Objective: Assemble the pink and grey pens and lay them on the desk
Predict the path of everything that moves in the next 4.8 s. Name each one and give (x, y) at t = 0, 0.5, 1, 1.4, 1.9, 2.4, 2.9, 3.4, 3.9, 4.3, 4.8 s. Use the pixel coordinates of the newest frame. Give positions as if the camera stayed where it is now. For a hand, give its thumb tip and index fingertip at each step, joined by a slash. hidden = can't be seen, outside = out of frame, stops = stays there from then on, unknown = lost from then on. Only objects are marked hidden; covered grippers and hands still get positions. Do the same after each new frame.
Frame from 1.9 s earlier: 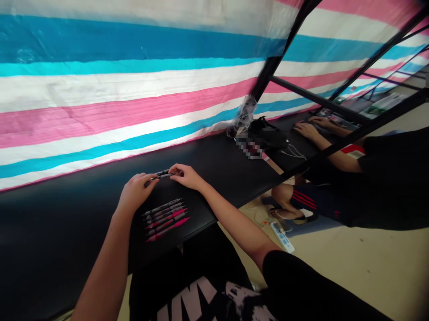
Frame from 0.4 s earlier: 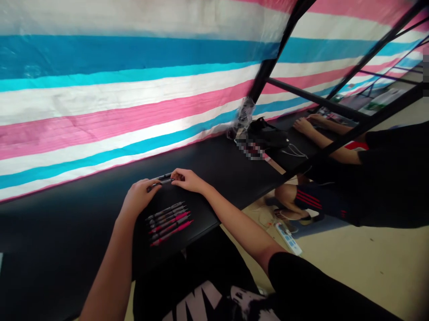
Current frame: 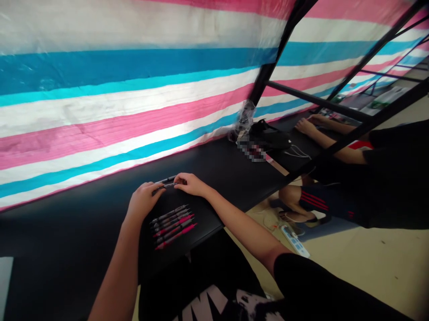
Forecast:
grey pen: (166, 185) (152, 184) (138, 193) (133, 193) (131, 195) (146, 195) (145, 193) stops
left hand: (164, 189)/(165, 186) (149, 176)/(148, 173) (111, 187)/(116, 195) (105, 192)/(110, 194) (104, 194)/(109, 197) (126, 189)/(133, 195) (123, 189)/(131, 195) (121, 190)/(131, 195) (124, 190)/(131, 196) stops
right hand: (173, 187)/(174, 185) (173, 178)/(176, 185) (181, 174)/(182, 177) (186, 173)/(186, 177) (182, 177)/(179, 176) (160, 197)/(160, 201) (162, 194)/(162, 191) (162, 193)/(162, 196) (162, 192)/(161, 192) stops

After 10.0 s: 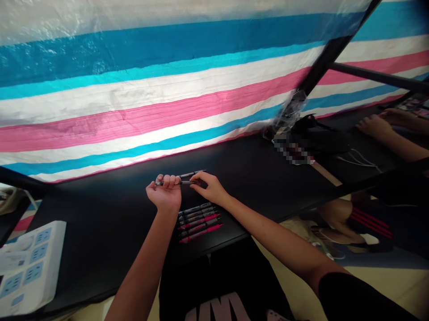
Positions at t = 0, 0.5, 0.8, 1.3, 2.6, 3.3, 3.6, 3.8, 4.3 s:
grey pen: (174, 183) (175, 182) (176, 182) (192, 177) stops
grey pen: (195, 209) (195, 209) (195, 209) (195, 209) (199, 208) (194, 184) (196, 183) stops
left hand: (152, 178)/(159, 183) (150, 175)/(161, 182) (154, 174)/(163, 183) (182, 178)/(180, 176) (198, 205)/(195, 201) (192, 186)/(193, 185) (194, 187)/(196, 189) (196, 187)/(197, 192) (193, 186)/(194, 186)
right hand: (191, 185)/(191, 183) (193, 184)/(192, 182) (194, 179)/(195, 184) (208, 166)/(208, 172) (211, 168)/(210, 169) (199, 181)/(202, 189) (199, 183)/(197, 181) (201, 182)/(200, 182) (200, 184)/(201, 178)

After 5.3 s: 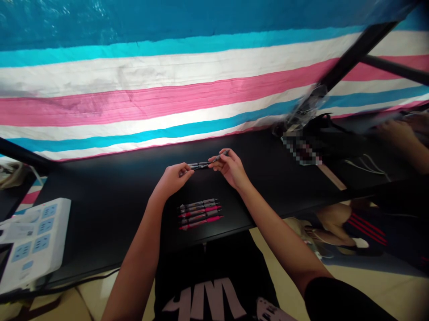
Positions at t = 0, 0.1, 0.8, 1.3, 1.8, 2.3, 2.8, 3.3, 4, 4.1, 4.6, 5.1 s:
grey pen: (219, 158) (219, 158) (215, 164) (214, 171) (218, 162) (222, 159) (224, 164) (224, 165) (213, 166) (216, 164) (213, 166) (224, 162)
right hand: (220, 155)/(222, 154) (222, 156)/(223, 154) (208, 166)/(209, 165) (206, 175)/(206, 173) (210, 164)/(211, 165) (216, 158)/(214, 161) (218, 156)/(218, 167) (217, 160)/(222, 167) (208, 169)/(205, 168) (208, 167)/(207, 166) (205, 169)/(204, 168) (224, 149)/(216, 156)

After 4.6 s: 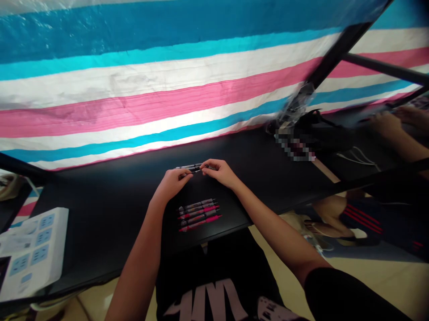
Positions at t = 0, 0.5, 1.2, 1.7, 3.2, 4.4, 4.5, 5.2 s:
grey pen: (209, 167) (219, 162) (202, 162) (197, 171) (203, 162) (195, 172) (198, 171) (199, 161)
left hand: (192, 175)/(192, 177) (191, 174)/(191, 176) (189, 171)/(188, 178) (194, 175)/(190, 180) (191, 172)/(191, 174) (191, 176)/(191, 173) (187, 172)/(188, 171) (184, 164)/(184, 159)
right hand: (202, 170)/(200, 169) (219, 150)/(212, 157) (211, 159)/(206, 157) (200, 169)/(197, 168) (213, 153)/(212, 155) (199, 173)/(194, 172) (199, 173)/(196, 171) (202, 167)/(203, 167)

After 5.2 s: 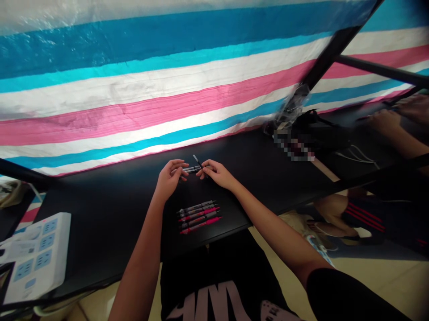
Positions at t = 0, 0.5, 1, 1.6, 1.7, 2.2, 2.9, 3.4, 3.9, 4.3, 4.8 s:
grey pen: (198, 163) (200, 165) (196, 170) (196, 174) (195, 176) (196, 172) (197, 174) (196, 174) (180, 177) (164, 178) (174, 178)
left hand: (183, 167)/(183, 162) (184, 166)/(184, 163) (186, 171)/(188, 167) (191, 177)/(195, 176) (193, 178)/(197, 177) (190, 175)/(192, 173) (191, 176)/(194, 174) (192, 176)/(189, 170) (164, 165)/(167, 174) (143, 173)/(147, 175) (152, 173)/(155, 176)
right hand: (201, 169)/(203, 169) (201, 171)/(204, 168) (204, 169)/(201, 168) (201, 177)/(199, 174) (200, 178)/(198, 176) (199, 173)/(200, 173) (203, 173)/(204, 173) (202, 174)/(204, 174) (193, 184)/(197, 183) (211, 164)/(211, 166) (196, 177)/(196, 178)

